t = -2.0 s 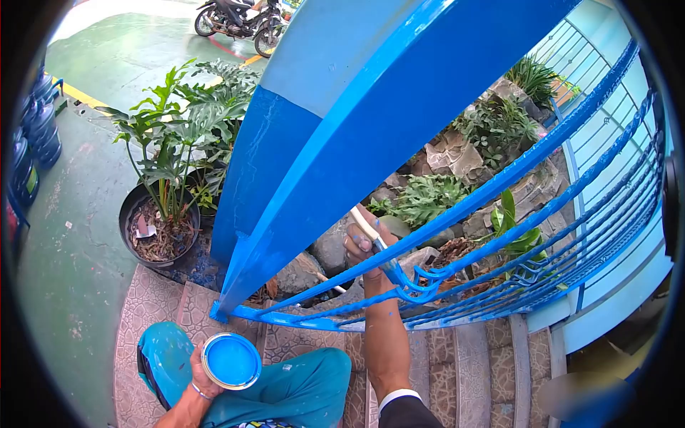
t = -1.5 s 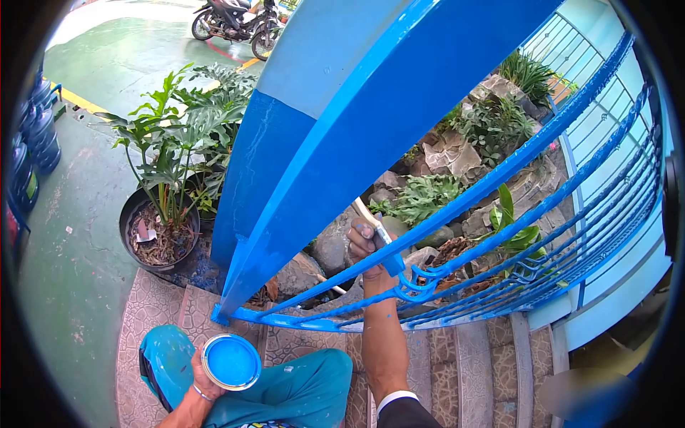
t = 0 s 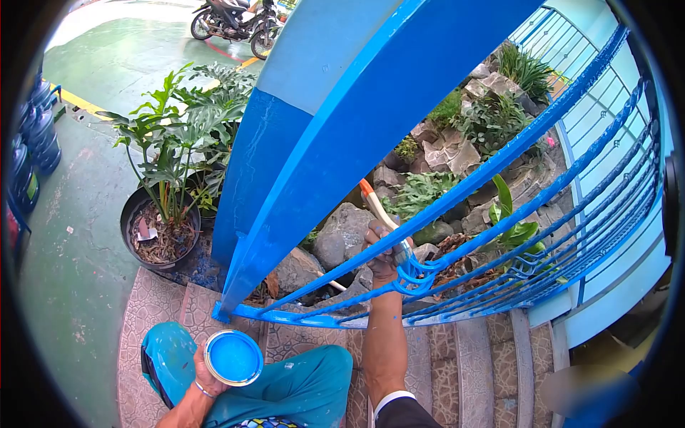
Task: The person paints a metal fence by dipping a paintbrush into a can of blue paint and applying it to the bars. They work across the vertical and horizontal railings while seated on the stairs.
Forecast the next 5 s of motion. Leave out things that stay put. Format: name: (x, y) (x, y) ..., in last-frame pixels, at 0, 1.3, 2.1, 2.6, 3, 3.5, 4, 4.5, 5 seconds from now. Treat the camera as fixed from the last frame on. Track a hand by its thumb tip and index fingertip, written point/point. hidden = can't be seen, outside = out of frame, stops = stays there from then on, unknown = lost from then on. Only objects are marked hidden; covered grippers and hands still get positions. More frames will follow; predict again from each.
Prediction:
open can of blue paint: (233, 357) (231, 358) (239, 373) (237, 374) (239, 372) (236, 372) (242, 378) (244, 383) (249, 387)
paintbrush with orange-tipped handle: (387, 223) (370, 252) (410, 358) (413, 351) (433, 350) (361, 361) (383, 351) (366, 347) (342, 351)
left hand: (201, 339)/(231, 336) (200, 338)/(231, 335) (219, 352)/(256, 357) (212, 356)/(251, 354) (206, 353)/(241, 350) (202, 354)/(240, 351) (215, 361)/(256, 360) (226, 367)/(266, 369) (234, 369)/(273, 370)
right hand: (400, 222)/(385, 231) (384, 238)/(374, 228) (400, 361)/(411, 365) (393, 348)/(407, 350) (420, 350)/(431, 350) (347, 365)/(347, 368) (363, 361)/(365, 360) (354, 350)/(364, 346) (334, 355)/(339, 346)

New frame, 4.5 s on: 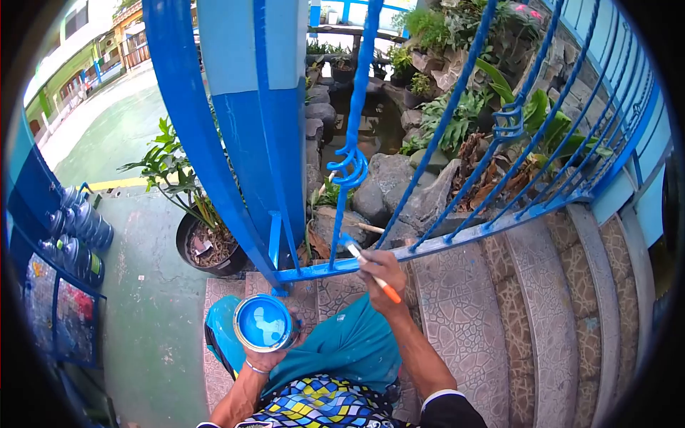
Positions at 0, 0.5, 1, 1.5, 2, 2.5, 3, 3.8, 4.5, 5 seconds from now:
open can of blue paint: (263, 324) (267, 326) (274, 313) (264, 306) (263, 311) (257, 309) (259, 316) (262, 317) (267, 316) (259, 323)
paintbrush with orange-tipped handle: (368, 267) (364, 283) (344, 268) (327, 296) (324, 271) (314, 266) (319, 287) (310, 283) (384, 294) (358, 289)
left hand: (247, 311)/(282, 308) (251, 311)/(287, 307) (242, 299)/(269, 291) (242, 287)/(261, 288) (243, 292)/(263, 293) (235, 292)/(260, 293) (239, 298)/(261, 300) (237, 298)/(268, 300) (245, 294)/(270, 295) (250, 304)/(284, 311)
right hand: (359, 273)/(363, 265) (356, 288)/(360, 278) (339, 271)/(336, 263) (322, 296)/(317, 291) (319, 274)/(317, 269) (312, 270)/(306, 266) (317, 304)/(313, 296) (310, 299)/(303, 289) (383, 293)/(391, 287) (350, 277)/(354, 268)

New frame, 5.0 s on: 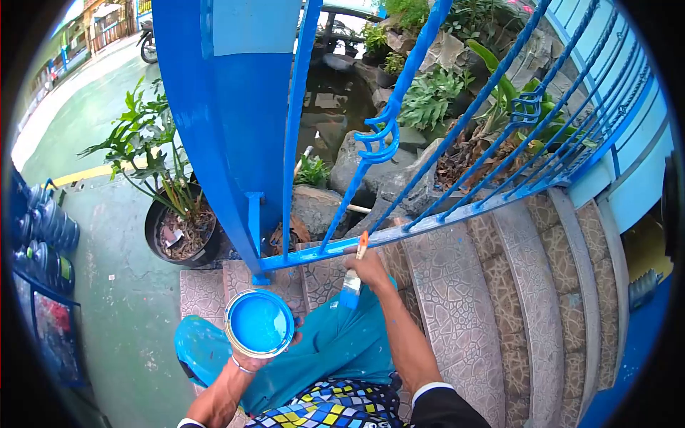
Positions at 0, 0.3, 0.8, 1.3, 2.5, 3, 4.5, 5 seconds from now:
open can of blue paint: (259, 324) (249, 337) (246, 341) (254, 340) (255, 349) (260, 343) (375, 258) (365, 248)
paintbrush with orange-tipped handle: (354, 273) (337, 262) (345, 262) (344, 258) (337, 248) (354, 283) (387, 276) (381, 293)
left hand: (245, 303)/(285, 307) (234, 318)/(272, 315) (225, 321)/(254, 312) (237, 321)/(281, 316) (228, 332)/(265, 321) (235, 327)/(273, 317) (378, 238)/(407, 243) (369, 230)/(394, 237)
right hand: (346, 261)/(348, 251) (326, 252)/(329, 251) (335, 260)/(337, 256) (334, 248)/(339, 243) (330, 240)/(337, 236) (342, 273)/(346, 271) (385, 264)/(402, 233) (374, 276)/(373, 282)

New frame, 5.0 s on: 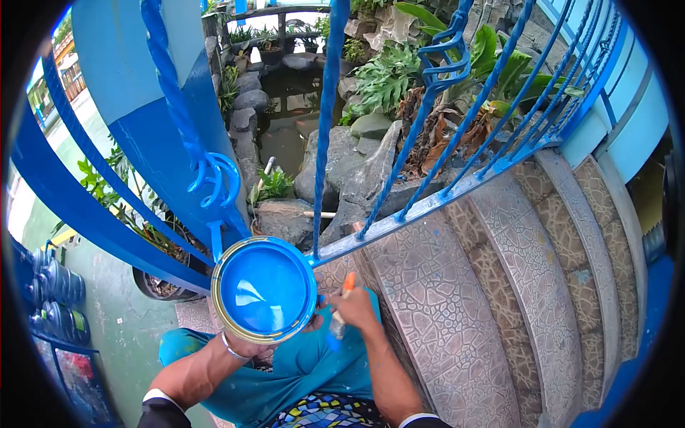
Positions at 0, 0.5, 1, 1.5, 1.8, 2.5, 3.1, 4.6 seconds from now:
open can of blue paint: (263, 290) (277, 296) (270, 296) (288, 302) (297, 302) (300, 304) (299, 304) (275, 293)
paintbrush with orange-tipped handle: (340, 312) (427, 316) (460, 332) (472, 318) (456, 298) (276, 277) (339, 260) (507, 197)
left hand: (262, 271)/(304, 270) (252, 276)/(292, 278) (249, 279)/(299, 283) (254, 279)/(296, 278) (250, 280)/(288, 273) (254, 280)/(291, 276) (249, 278)/(294, 274) (270, 271)/(314, 277)
right hand: (328, 295)/(331, 301) (425, 286)/(429, 274) (473, 305)/(474, 304) (501, 302)/(476, 299) (469, 310)/(484, 267) (263, 293)/(267, 267) (322, 263)/(338, 245) (504, 193)/(508, 191)

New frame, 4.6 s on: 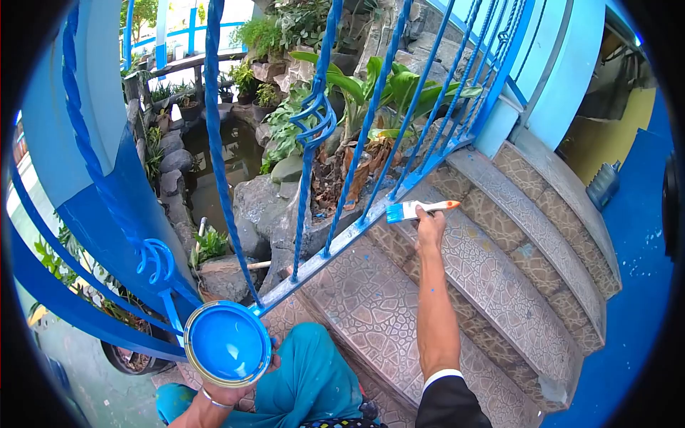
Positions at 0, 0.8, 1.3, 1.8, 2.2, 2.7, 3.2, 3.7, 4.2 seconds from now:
open can of blue paint: (227, 343) (232, 352) (230, 358) stops
paintbrush with orange-tipped handle: (421, 209) (426, 179) (423, 173) (430, 167) (405, 194) (413, 186) (410, 179) (422, 174) (431, 166)
left hand: (218, 326)/(255, 324) (224, 327)/(256, 325) (217, 340)/(243, 330) (220, 349)/(234, 339) (222, 347)/(237, 337) (212, 336)/(238, 327) (212, 335)/(247, 330) (209, 335)/(239, 326) (220, 346)/(239, 338)
right hand: (416, 206)/(420, 204) (419, 181)/(429, 173) (414, 177)/(425, 170) (425, 168)/(435, 162) (407, 195)/(407, 191) (413, 183)/(411, 180) (413, 180)/(414, 175) (419, 174)/(426, 169) (425, 165)/(433, 161)

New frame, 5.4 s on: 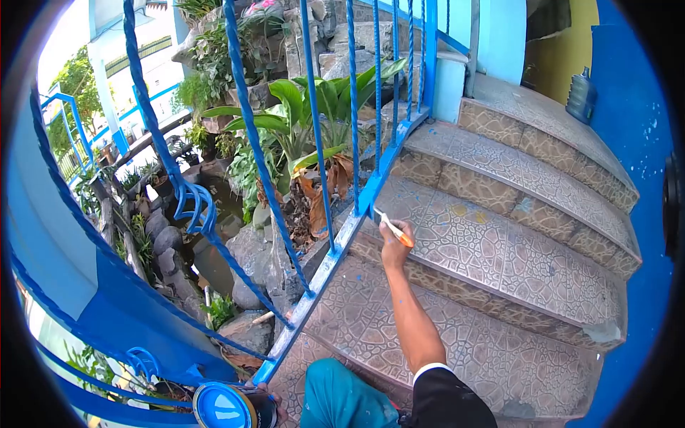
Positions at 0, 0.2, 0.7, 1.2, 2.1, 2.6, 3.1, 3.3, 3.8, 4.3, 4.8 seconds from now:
open can of blue paint: (230, 408) (230, 404) (228, 395) (227, 389) (243, 386) (245, 390) (244, 393) (245, 396) (248, 396) (250, 398) (255, 400)
paintbrush with orange-tipped handle: (389, 225) (413, 202) (409, 174) (428, 146) (419, 147) (416, 161) (418, 163) (408, 184) (409, 180) (426, 155) (411, 171)
left hand: (227, 407)/(241, 388) (229, 405)/(247, 387) (232, 398)/(248, 379) (239, 395)/(256, 377) (254, 390)/(265, 373) (262, 393)/(271, 377) (267, 395)/(273, 380) (269, 397)/(274, 382) (272, 398)/(277, 384) (277, 402)/(279, 387) (278, 403)/(281, 389)
right hand: (385, 222)/(391, 222) (410, 201)/(415, 197) (404, 172)/(409, 167) (426, 142)/(431, 138) (419, 143)/(421, 140) (412, 156)/(414, 153) (413, 156)/(415, 152) (403, 181)/(406, 175) (403, 176)/(405, 171) (426, 151)/(429, 148) (408, 168)/(409, 171)

